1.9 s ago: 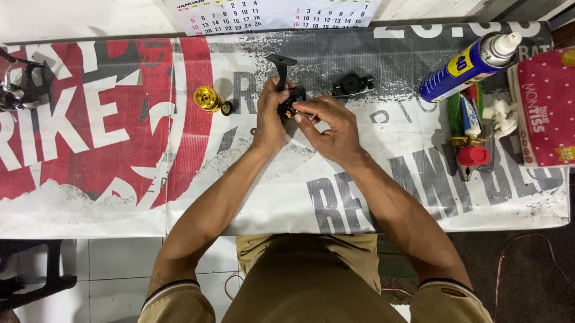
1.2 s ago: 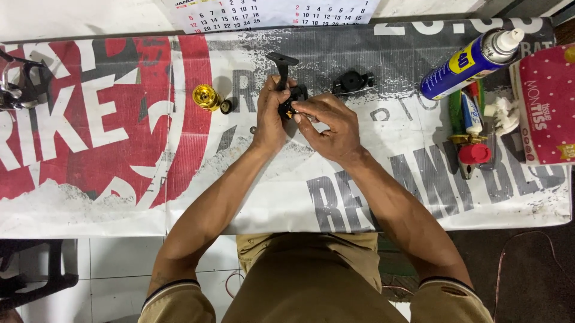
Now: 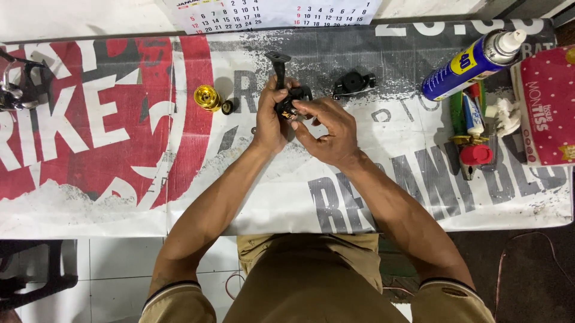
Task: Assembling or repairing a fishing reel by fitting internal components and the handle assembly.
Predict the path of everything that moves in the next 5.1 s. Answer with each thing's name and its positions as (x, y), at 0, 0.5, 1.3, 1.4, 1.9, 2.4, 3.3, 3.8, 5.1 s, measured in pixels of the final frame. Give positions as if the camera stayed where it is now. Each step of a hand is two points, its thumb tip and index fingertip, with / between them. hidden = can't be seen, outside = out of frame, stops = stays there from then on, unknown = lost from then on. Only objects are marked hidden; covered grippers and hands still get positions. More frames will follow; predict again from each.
black fishing reel body with handle: (288, 101) (287, 104) (289, 105) (289, 105) (294, 106) (290, 106) (277, 105) (283, 107) (291, 104)
left hand: (288, 91)/(288, 88) (289, 93)/(294, 91) (287, 94)/(292, 92) (289, 95)/(293, 94) (292, 102)/(293, 95) (289, 98)/(292, 93) (269, 89)/(281, 94) (276, 88)/(284, 94) (288, 93)/(305, 77)
right hand: (295, 119)/(296, 103) (296, 120)/(298, 109) (294, 121)/(298, 118) (293, 123)/(298, 120) (291, 124)/(305, 119) (291, 126)/(301, 119) (315, 103)/(315, 85) (311, 106)/(309, 91) (307, 95)/(312, 82)

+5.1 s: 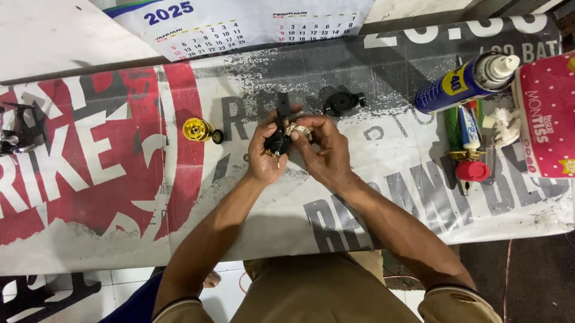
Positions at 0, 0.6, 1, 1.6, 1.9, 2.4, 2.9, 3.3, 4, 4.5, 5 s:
black fishing reel body with handle: (279, 137) (278, 140) (279, 138) (281, 139) (279, 135) (277, 128) (287, 126) (288, 124) (281, 118) (277, 118) (271, 115)
small soiled tissue wad: (298, 132) (281, 132) (275, 141) (285, 141) (284, 133) (294, 132) (293, 121) (294, 117) (296, 124) (280, 132) (269, 149)
left hand: (275, 127)/(291, 109) (275, 123)/(281, 117) (274, 121)/(284, 123) (280, 120)/(288, 119) (276, 120)/(289, 120) (266, 108)/(284, 108) (274, 120)/(291, 105) (276, 118)/(292, 98) (266, 120)/(284, 95) (267, 123)/(281, 93) (259, 121)/(274, 88)
right hand: (293, 132)/(297, 119) (293, 138)/(284, 126) (295, 152)/(277, 136) (300, 146)/(286, 136) (302, 140)/(290, 131) (309, 135)/(295, 131) (306, 129)/(298, 119) (302, 129)/(293, 114) (308, 134)/(298, 124) (289, 140)/(281, 129) (278, 155)/(273, 160)

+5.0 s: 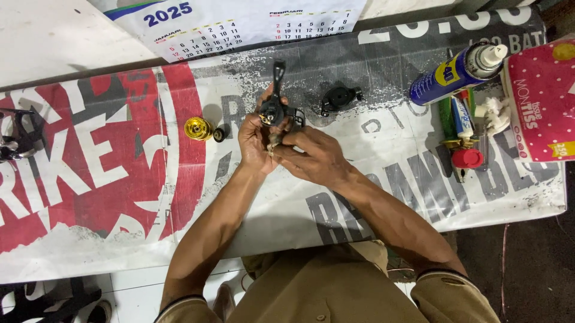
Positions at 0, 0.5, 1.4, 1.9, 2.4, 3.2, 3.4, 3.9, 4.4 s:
black fishing reel body with handle: (272, 111) (266, 111) (290, 119) (282, 119) (294, 129) (272, 136) (274, 143) (322, 83) (318, 82)
small soiled tissue wad: (273, 144) (263, 137) (274, 138) (270, 137) (278, 142) (256, 133) (258, 139) hidden hidden
left hand: (261, 118)/(274, 85) (257, 117)/(272, 86) (278, 126)/(292, 96) (268, 122)/(284, 91) (283, 128)/(302, 101) (262, 125)/(281, 107) (271, 125)/(291, 113) (270, 108)/(275, 91) (289, 126)/(290, 135)
right hand: (282, 148)/(277, 154) (265, 161)/(257, 151) (281, 143)/(272, 146) (285, 156)/(278, 152) (295, 140)/(300, 123) (322, 144)/(305, 137) (307, 155)/(299, 167) (358, 121)/(331, 143) (337, 119)/(322, 144)

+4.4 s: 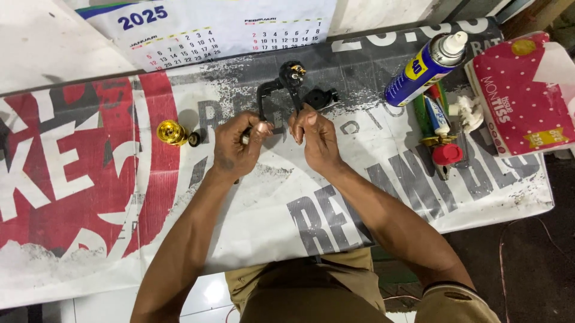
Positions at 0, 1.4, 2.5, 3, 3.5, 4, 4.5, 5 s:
black fishing reel body with handle: (290, 77) (232, 110) (200, 99) (229, 109) (232, 117) (232, 113) (241, 126) (238, 119)
small soiled tissue wad: hidden (230, 125) (203, 120) (229, 128) (229, 131) (234, 134) (244, 145) (276, 131)
left hand: (263, 122)/(265, 133) (200, 108)/(242, 94) (184, 99)/(204, 103) (208, 104)/(239, 114) (213, 114)/(239, 89) (215, 111)/(245, 86) (227, 118)/(259, 97) (220, 119)/(239, 98)
right hand: (311, 114)/(299, 142) (268, 169)/(248, 139) (236, 176)/(220, 166) (259, 171)/(248, 163) (275, 146)/(273, 135) (270, 144)/(266, 136) (262, 150)/(276, 131) (284, 131)/(282, 119)

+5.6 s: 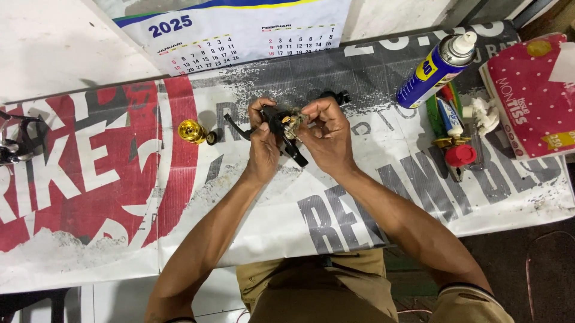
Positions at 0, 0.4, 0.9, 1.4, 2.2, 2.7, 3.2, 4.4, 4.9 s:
black fishing reel body with handle: (278, 124) (271, 123) (258, 117) (245, 112) (228, 113) (216, 114) (218, 114) (224, 116) (229, 110)
small soiled tissue wad: (293, 126) (289, 128) (287, 127) (297, 154) (288, 145) (283, 140) (275, 138) (260, 108) hidden
left hand: (267, 124)/(274, 104) (258, 117)/(275, 101) (236, 118)/(261, 101) (226, 111)/(248, 90) (211, 111)/(230, 95) (198, 113)/(216, 95) (202, 113)/(219, 96) (204, 114)/(224, 89) (204, 110)/(230, 90)
right hand: (300, 124)/(304, 111) (296, 128)/(301, 118) (296, 127)/(291, 118) (287, 161)/(290, 151) (296, 80)/(294, 63) (276, 147)/(272, 146) (282, 139)/(267, 136) (257, 118)/(247, 100) (255, 124)/(251, 100)

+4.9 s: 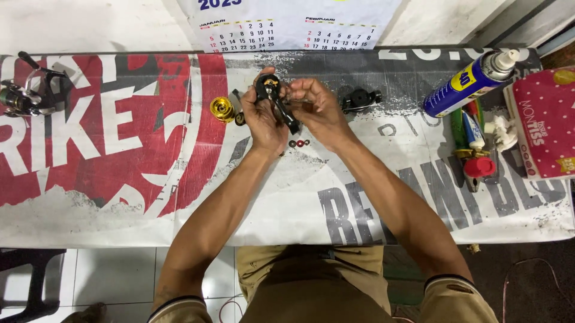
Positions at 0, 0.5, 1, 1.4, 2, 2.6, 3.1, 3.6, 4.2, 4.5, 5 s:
black fishing reel body with handle: (270, 92) (272, 98) (274, 97) (276, 99) (280, 99) (282, 100) (281, 100) (281, 101) (286, 101) stops
left hand: (247, 88)/(274, 73) (252, 94)/(277, 74) (256, 91)/(284, 74) (258, 90)/(285, 81) (262, 84)/(286, 89) (267, 94)/(287, 83) (269, 95)/(287, 84) (266, 90)/(288, 81) (271, 82)/(298, 93) (271, 87)/(297, 94) (273, 89)/(299, 85)
right hand: (291, 110)/(292, 86) (285, 116)/(288, 111) (293, 112)/(293, 101) (293, 111)/(290, 104) (299, 109)/(299, 108) (304, 109)/(305, 111) (299, 112)/(300, 116) (304, 112)/(296, 108) (317, 106)/(300, 98) (317, 105)/(303, 96) (313, 108)/(299, 105)

